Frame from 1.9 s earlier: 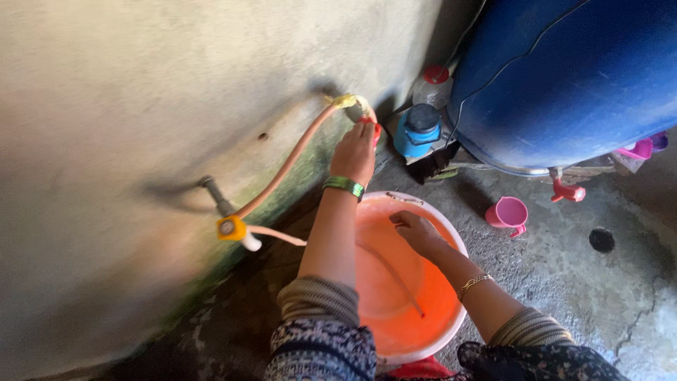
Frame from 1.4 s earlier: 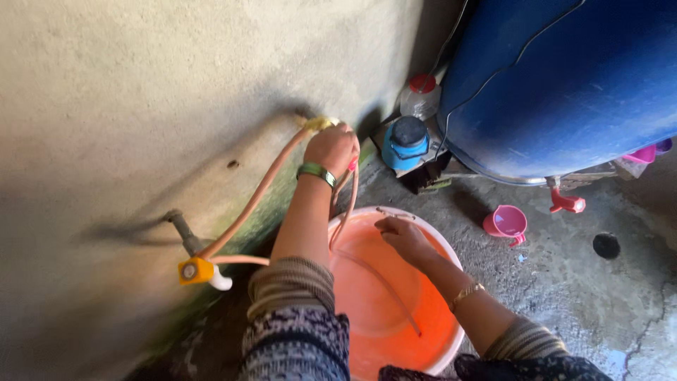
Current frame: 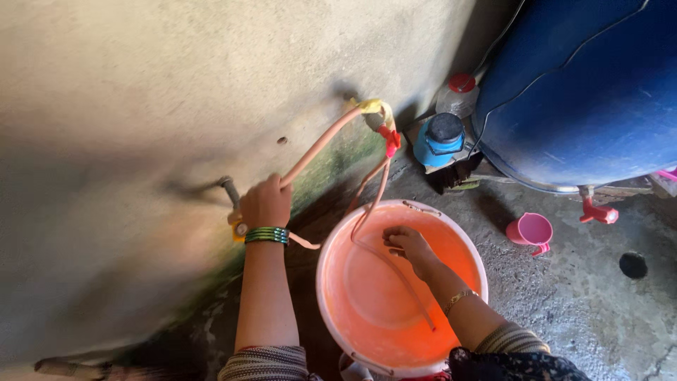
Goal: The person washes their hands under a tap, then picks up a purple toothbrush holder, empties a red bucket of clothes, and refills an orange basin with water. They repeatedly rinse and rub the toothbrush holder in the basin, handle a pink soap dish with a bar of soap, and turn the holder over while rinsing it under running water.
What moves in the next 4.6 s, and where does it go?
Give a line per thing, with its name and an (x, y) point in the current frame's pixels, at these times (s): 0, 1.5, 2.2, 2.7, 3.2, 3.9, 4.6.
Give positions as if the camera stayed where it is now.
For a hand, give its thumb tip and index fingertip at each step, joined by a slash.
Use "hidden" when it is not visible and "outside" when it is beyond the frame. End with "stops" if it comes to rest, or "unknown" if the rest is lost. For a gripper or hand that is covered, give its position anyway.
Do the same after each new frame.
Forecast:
peach rubber hose with pink connector: (362, 108) (450, 232) (450, 238) (442, 248) (448, 249) (450, 251) (407, 248)
left hand: (289, 185)/(279, 188) (402, 152)/(384, 132) (400, 143)/(395, 148) (398, 156)/(391, 163) (397, 141)/(384, 140) (394, 147)/(383, 138) (377, 226)/(372, 228)
right hand: (392, 237)/(386, 235) (435, 233)/(424, 232) (428, 242)/(417, 245) (421, 253)/(411, 259) (425, 252)/(415, 256) (428, 252)/(419, 254) (384, 258)/(384, 240)

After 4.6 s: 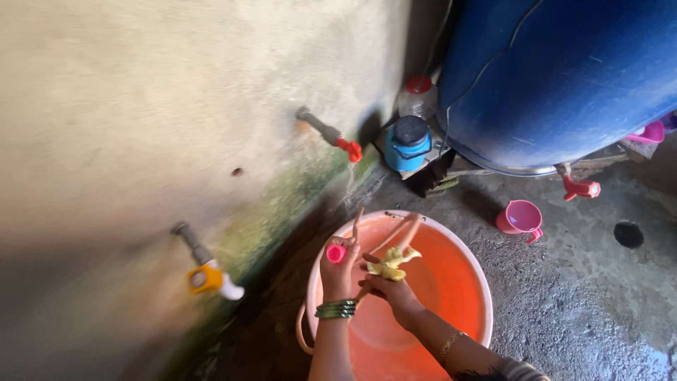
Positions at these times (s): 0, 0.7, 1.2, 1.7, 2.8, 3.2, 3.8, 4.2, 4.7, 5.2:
peach rubber hose with pink connector: (389, 262) (249, 315) outside outside outside (228, 350) stops
left hand: (356, 245)/(351, 248) outside outside outside outside outside outside (384, 362)/(379, 331) (374, 314)/(379, 292) (443, 292)/(444, 274)
right hand: (370, 278)/(367, 258) (257, 292)/(261, 282) outside outside/(329, 344) outside outside outside (418, 357)/(408, 347) (415, 340)/(404, 330) (483, 315)/(469, 303)

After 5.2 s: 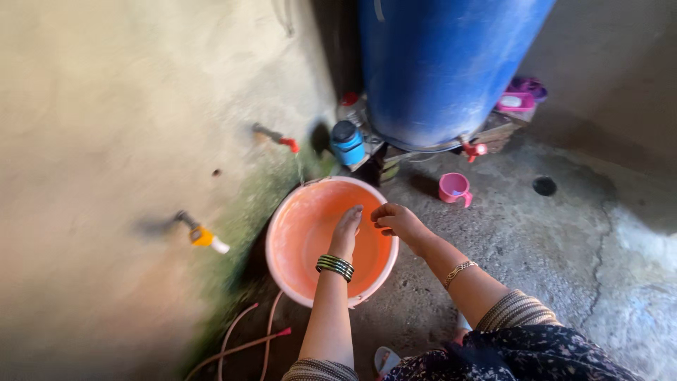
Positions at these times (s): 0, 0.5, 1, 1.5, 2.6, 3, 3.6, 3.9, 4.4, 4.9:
purple toothbrush holder: hidden hidden hidden hidden hidden hidden outside outside (414, 124) (313, 157)
bunch of colourful toothbrushes: hidden hidden hidden hidden hidden hidden hidden outside (441, 109) (338, 135)
orange and white toothbrush: hidden hidden hidden hidden hidden hidden hidden outside (434, 124) (337, 137)
toothpaste tube and yellow toothbrush: hidden hidden hidden hidden hidden hidden hidden outside (410, 96) (306, 132)
left hand: (356, 214)/(361, 207) (520, 136)/(522, 129) (617, 0)/outside outside outside outside outside outside (437, 150)/(370, 138) (342, 164)/(283, 175)
right hand: (380, 220)/(374, 217) (551, 136)/(541, 132) outside outside unknown

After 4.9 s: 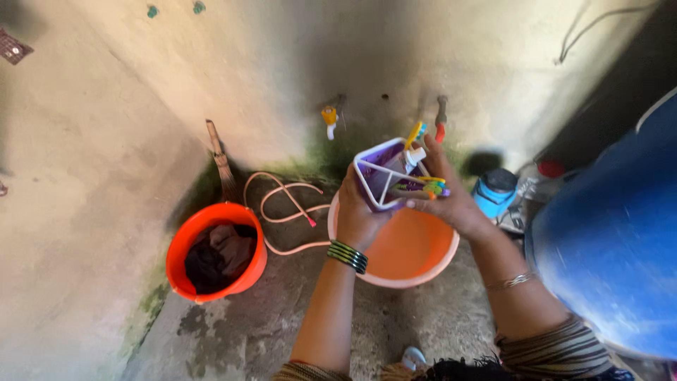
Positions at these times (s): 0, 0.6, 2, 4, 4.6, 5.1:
purple toothbrush holder: (391, 176) (419, 174) (405, 183) outside outside outside
bunch of colourful toothbrushes: (426, 187) (448, 173) (418, 202) hidden hidden hidden
orange and white toothbrush: (423, 187) (443, 174) (440, 206) outside outside hidden
toothpaste tube and yellow toothbrush: (410, 158) (429, 156) (427, 168) outside outside outside
left hand: (406, 206)/(363, 160) (422, 203)/(404, 156) (402, 212)/(382, 156) outside outside outside
right hand: (409, 207)/(427, 134) (423, 181)/(468, 122) (417, 207)/(422, 193) unknown

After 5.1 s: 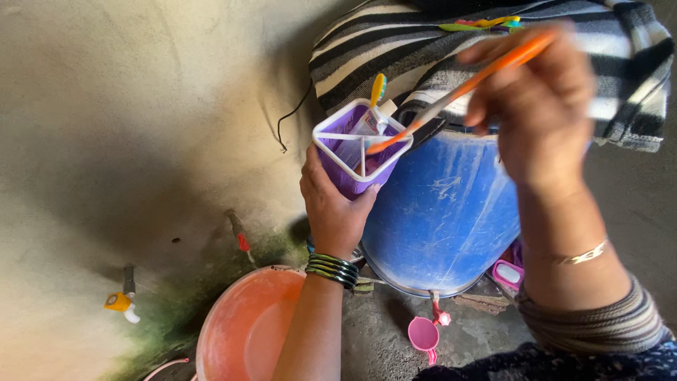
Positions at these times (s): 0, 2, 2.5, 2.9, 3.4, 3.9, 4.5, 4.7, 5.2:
purple toothbrush holder: (361, 147) (360, 153) (360, 172) (358, 192) (348, 226) (331, 265) (480, 351) (560, 347) (636, 345)
orange and white toothbrush: (460, 91) (448, 42) (448, 42) (448, 42) (448, 42) hidden hidden hidden hidden
toothpaste tube and yellow toothbrush: (372, 121) (443, 7) (432, 32) (424, 50) (424, 50) hidden hidden hidden hidden
left hand: (377, 186)/(311, 142) (374, 188)/(308, 148) (368, 196)/(305, 158) (363, 207)/(308, 168) (345, 235)/(306, 209) (339, 303)/(316, 245) outside/(460, 322) (475, 377)/(471, 317) (506, 319)/(504, 299)
right hand: (504, 75)/(502, 68) outside/(522, 3) unknown

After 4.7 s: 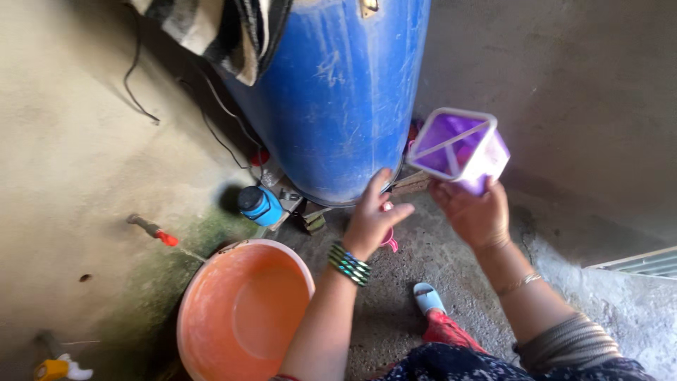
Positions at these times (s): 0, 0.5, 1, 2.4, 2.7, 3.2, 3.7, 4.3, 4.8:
purple toothbrush holder: (459, 150) (510, 134) (476, 157) (454, 115) (470, 117) (465, 141) (439, 100) (455, 84) (446, 156)
left hand: (409, 206)/(389, 166) (421, 163)/(415, 151) (438, 169)/(431, 164) (429, 151)/(425, 152) (433, 153)/(432, 152) (424, 179)/(426, 178) (425, 151)/(423, 149) (418, 152)/(418, 151) (426, 178)/(408, 172)
right hand: (490, 171)/(456, 157) (540, 143)/(514, 138) (498, 165)/(478, 167) (456, 121)/(474, 111) (491, 118)/(472, 118) (491, 138)/(469, 137) (441, 112)/(450, 87) (462, 93)/(473, 80) (455, 141)/(436, 146)

